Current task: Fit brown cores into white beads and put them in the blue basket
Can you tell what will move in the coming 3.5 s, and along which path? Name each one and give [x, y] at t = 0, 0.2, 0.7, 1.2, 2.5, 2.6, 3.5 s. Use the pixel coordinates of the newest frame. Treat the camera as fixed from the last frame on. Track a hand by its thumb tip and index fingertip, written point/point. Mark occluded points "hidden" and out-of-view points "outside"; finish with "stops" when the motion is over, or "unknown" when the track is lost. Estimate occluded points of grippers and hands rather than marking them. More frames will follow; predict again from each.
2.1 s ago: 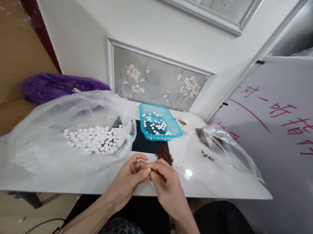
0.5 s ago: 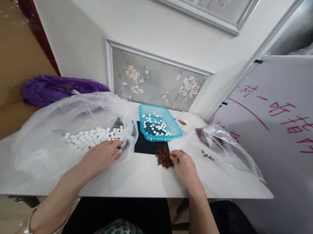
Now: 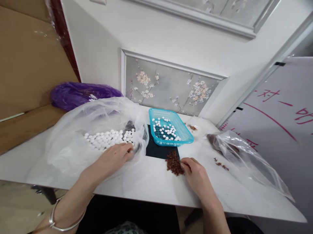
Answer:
white bead: hidden hidden [134, 145] [160, 169] stops
left hand: [129, 153]/[133, 154] [130, 152]/[135, 152] [135, 147]/[136, 149] [161, 166]/[161, 172] [160, 170]/[160, 173] [160, 170]/[160, 173] [159, 165]/[160, 165]
right hand: [185, 164]/[181, 165] [185, 165]/[181, 167] [188, 162]/[186, 164] [168, 174]/[166, 183] [165, 174]/[165, 182] [165, 174]/[165, 182] [165, 170]/[161, 164]

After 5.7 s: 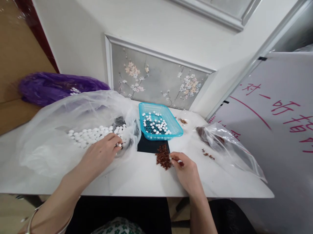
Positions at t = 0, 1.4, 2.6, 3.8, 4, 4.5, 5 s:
white bead: [120, 145] [151, 169] [151, 171] [155, 174] [155, 175] hidden hidden
left hand: [121, 144]/[122, 145] [152, 166]/[153, 169] [153, 170]/[154, 171] [156, 172]/[152, 166] [157, 172]/[153, 166] [119, 146]/[122, 147] unknown
right hand: [173, 160]/[170, 156] [156, 171]/[154, 175] [154, 171]/[158, 173] [156, 175]/[146, 175] [156, 176]/[148, 177] [172, 129]/[171, 128] [175, 158]/[172, 161]

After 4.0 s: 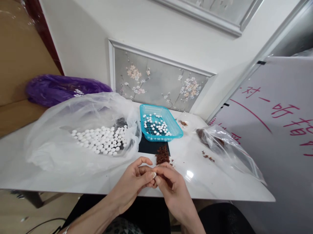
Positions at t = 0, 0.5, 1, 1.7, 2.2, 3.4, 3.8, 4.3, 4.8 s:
white bead: hidden hidden hidden [151, 166] [151, 169] [152, 168] [153, 172] [154, 175] [156, 177]
left hand: [156, 172]/[153, 167] [120, 146]/[123, 147] unknown
right hand: [156, 176]/[148, 177] [172, 131]/[171, 129] [175, 160]/[172, 162] [160, 171]/[157, 171] [158, 168]/[157, 175] [155, 168]/[155, 169] [155, 175]/[146, 169] [154, 178]/[146, 173] [156, 180]/[149, 177]

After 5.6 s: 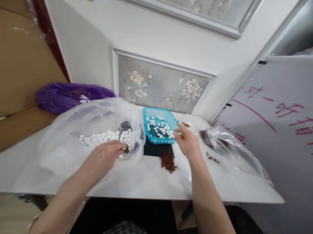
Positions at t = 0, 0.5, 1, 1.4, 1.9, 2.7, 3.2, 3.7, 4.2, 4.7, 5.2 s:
white bead: hidden hidden [157, 167] [159, 168] [160, 168] [160, 169] [159, 167] [163, 173] [165, 175] [171, 152] hidden
left hand: [124, 152]/[130, 152] [125, 156]/[129, 158] [156, 165]/[157, 165] [160, 164]/[161, 171] [161, 164]/[161, 172] [160, 166]/[159, 175] [160, 165]/[159, 172] [163, 169]/[158, 164] [167, 172]/[159, 166] [152, 162]/[152, 154] [122, 154]/[129, 153]
right hand: [175, 134]/[174, 128] [182, 165]/[177, 165] [185, 163]/[183, 165] [168, 170]/[166, 176] [168, 168]/[165, 173] [167, 169]/[165, 174] [164, 166]/[161, 165] [164, 174]/[156, 173] [165, 175]/[158, 174] [172, 154]/[169, 152] [181, 144]/[176, 143]

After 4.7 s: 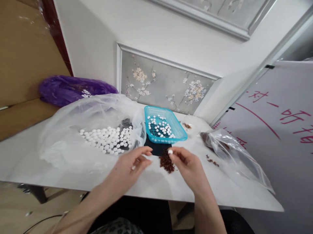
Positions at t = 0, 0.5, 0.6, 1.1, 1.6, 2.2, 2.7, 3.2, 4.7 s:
white bead: hidden hidden hidden [147, 157] [161, 172] [159, 170] [157, 169] [156, 170] [158, 175]
left hand: [151, 161]/[152, 153] [121, 150]/[128, 150] [121, 150]/[129, 150] [148, 157]/[150, 157] [163, 170]/[164, 172] [163, 171]/[164, 173] [158, 166]/[160, 169] [157, 167]/[158, 172] [160, 173]/[156, 165]
right hand: [172, 154]/[169, 152] [181, 144]/[176, 143] [180, 154]/[176, 156] [178, 166]/[174, 167] [179, 166]/[178, 162] [176, 170]/[174, 172] [164, 171]/[163, 175] [164, 170]/[163, 177] [160, 178]/[152, 171]

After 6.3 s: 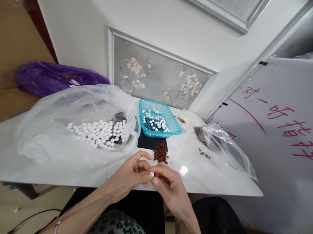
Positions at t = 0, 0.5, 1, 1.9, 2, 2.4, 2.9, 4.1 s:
white bead: [152, 174] [167, 129] hidden hidden hidden hidden hidden hidden
left hand: [155, 172]/[151, 161] [133, 144]/[135, 140] [118, 140]/[120, 144] [151, 161]/[152, 159] [150, 160]/[151, 161] [151, 162]/[152, 161] stops
right hand: [152, 176]/[146, 171] [168, 132]/[166, 135] [171, 152]/[168, 154] [161, 163]/[160, 168] [159, 163]/[157, 168] [158, 160]/[158, 168] [158, 162]/[156, 166] [154, 165]/[150, 159]

